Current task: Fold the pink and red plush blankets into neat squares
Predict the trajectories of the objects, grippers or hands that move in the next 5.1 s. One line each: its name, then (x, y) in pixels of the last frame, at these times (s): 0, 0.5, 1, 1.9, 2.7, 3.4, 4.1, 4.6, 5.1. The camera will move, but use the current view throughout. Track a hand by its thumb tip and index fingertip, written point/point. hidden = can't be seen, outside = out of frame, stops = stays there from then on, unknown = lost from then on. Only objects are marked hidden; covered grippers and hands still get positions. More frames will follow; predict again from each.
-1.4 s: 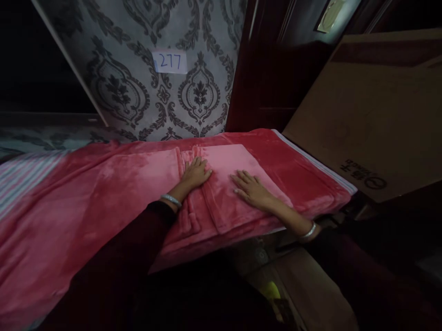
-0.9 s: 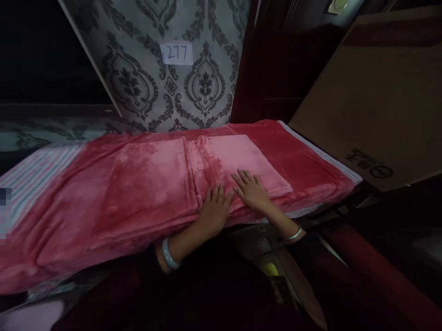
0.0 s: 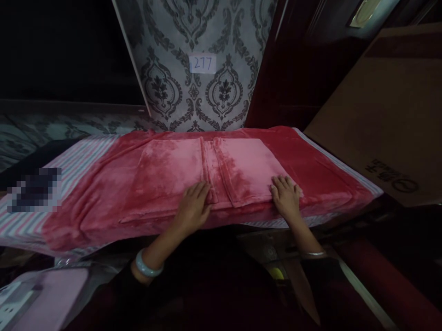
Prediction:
left hand: (210, 203)/(211, 187) (204, 197)/(209, 191) (195, 200)/(204, 198) (161, 196)/(153, 182) (159, 176)/(159, 164) (162, 179)/(159, 168) (162, 163)/(160, 155) (164, 163)/(161, 157) (162, 155)/(162, 149)
right hand: (271, 186)/(270, 178) (215, 204)/(211, 193) (196, 184)/(191, 170) (189, 195)/(195, 180) (175, 182)/(172, 168) (181, 178)/(189, 162) (163, 163)/(164, 155) (186, 158)/(195, 150) (167, 155)/(167, 148)

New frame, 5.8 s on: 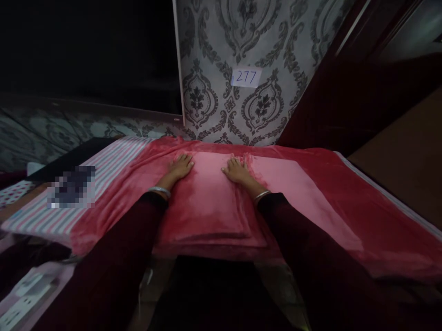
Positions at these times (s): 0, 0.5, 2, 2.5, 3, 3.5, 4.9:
left hand: (192, 163)/(191, 157) (189, 210)/(190, 194) (185, 206)/(186, 190) (200, 193)/(199, 187) (254, 159)/(249, 157) (247, 157)/(248, 154) (273, 196)/(268, 175)
right hand: (222, 169)/(227, 161) (194, 218)/(198, 198) (275, 209)/(274, 195) (270, 206)/(265, 193) (258, 216)/(253, 200) (263, 220)/(254, 205) (276, 185)/(273, 173)

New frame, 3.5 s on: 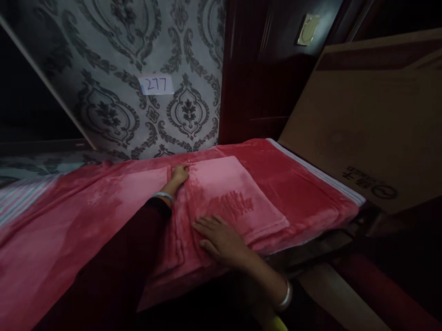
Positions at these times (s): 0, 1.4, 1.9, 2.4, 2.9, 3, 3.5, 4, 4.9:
left hand: (188, 170)/(190, 166) (213, 206)/(206, 184) (211, 210)/(204, 189) (205, 202)/(199, 185) (206, 205)/(199, 188) (206, 205)/(199, 188) (210, 204)/(202, 184) (223, 245)/(228, 207) (204, 233)/(208, 230)
right hand: (199, 241)/(191, 224) (214, 193)/(212, 180) (239, 182)/(242, 172) (200, 175)/(198, 167) (211, 167)/(211, 161) (223, 165)/(224, 160) (224, 187)/(224, 176) (223, 216)/(223, 198) (255, 210)/(258, 196)

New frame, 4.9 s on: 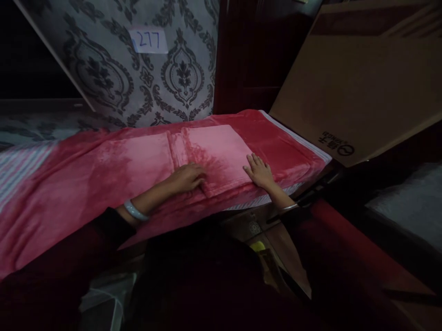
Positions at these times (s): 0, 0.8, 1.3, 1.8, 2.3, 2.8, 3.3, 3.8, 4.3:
left hand: (204, 179)/(207, 179) (206, 190)/(207, 192) (208, 199)/(206, 201) (161, 162)/(160, 154) (163, 145)/(158, 141) (171, 149)/(169, 142) (171, 147)/(170, 141) (184, 167)/(180, 156) (193, 185)/(188, 173)
right hand: (244, 166)/(247, 156) (244, 166)/(247, 156) (214, 174)/(211, 161) (199, 162)/(195, 154) (182, 134)/(185, 129) (176, 145)/(176, 139) (183, 155)/(183, 147) (185, 180)/(185, 168) (194, 188)/(189, 175)

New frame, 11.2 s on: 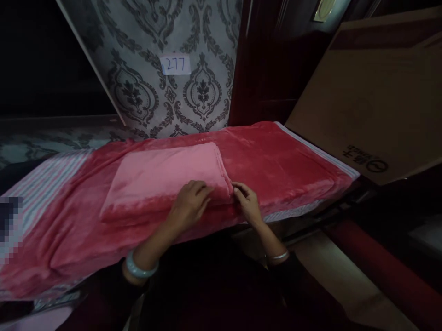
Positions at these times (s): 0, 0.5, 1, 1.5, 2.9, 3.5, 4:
left hand: (207, 197)/(213, 193) (223, 190)/(227, 195) (226, 186)/(229, 190) (229, 190)/(228, 189) (223, 197)/(229, 178) (210, 188)/(218, 173) (217, 198)/(225, 185)
right hand: (234, 188)/(231, 185) (231, 191)/(229, 189) (231, 193)/(226, 186) (226, 195)/(220, 190) (229, 198)/(224, 193) (233, 196)/(230, 184) (230, 198)/(227, 183)

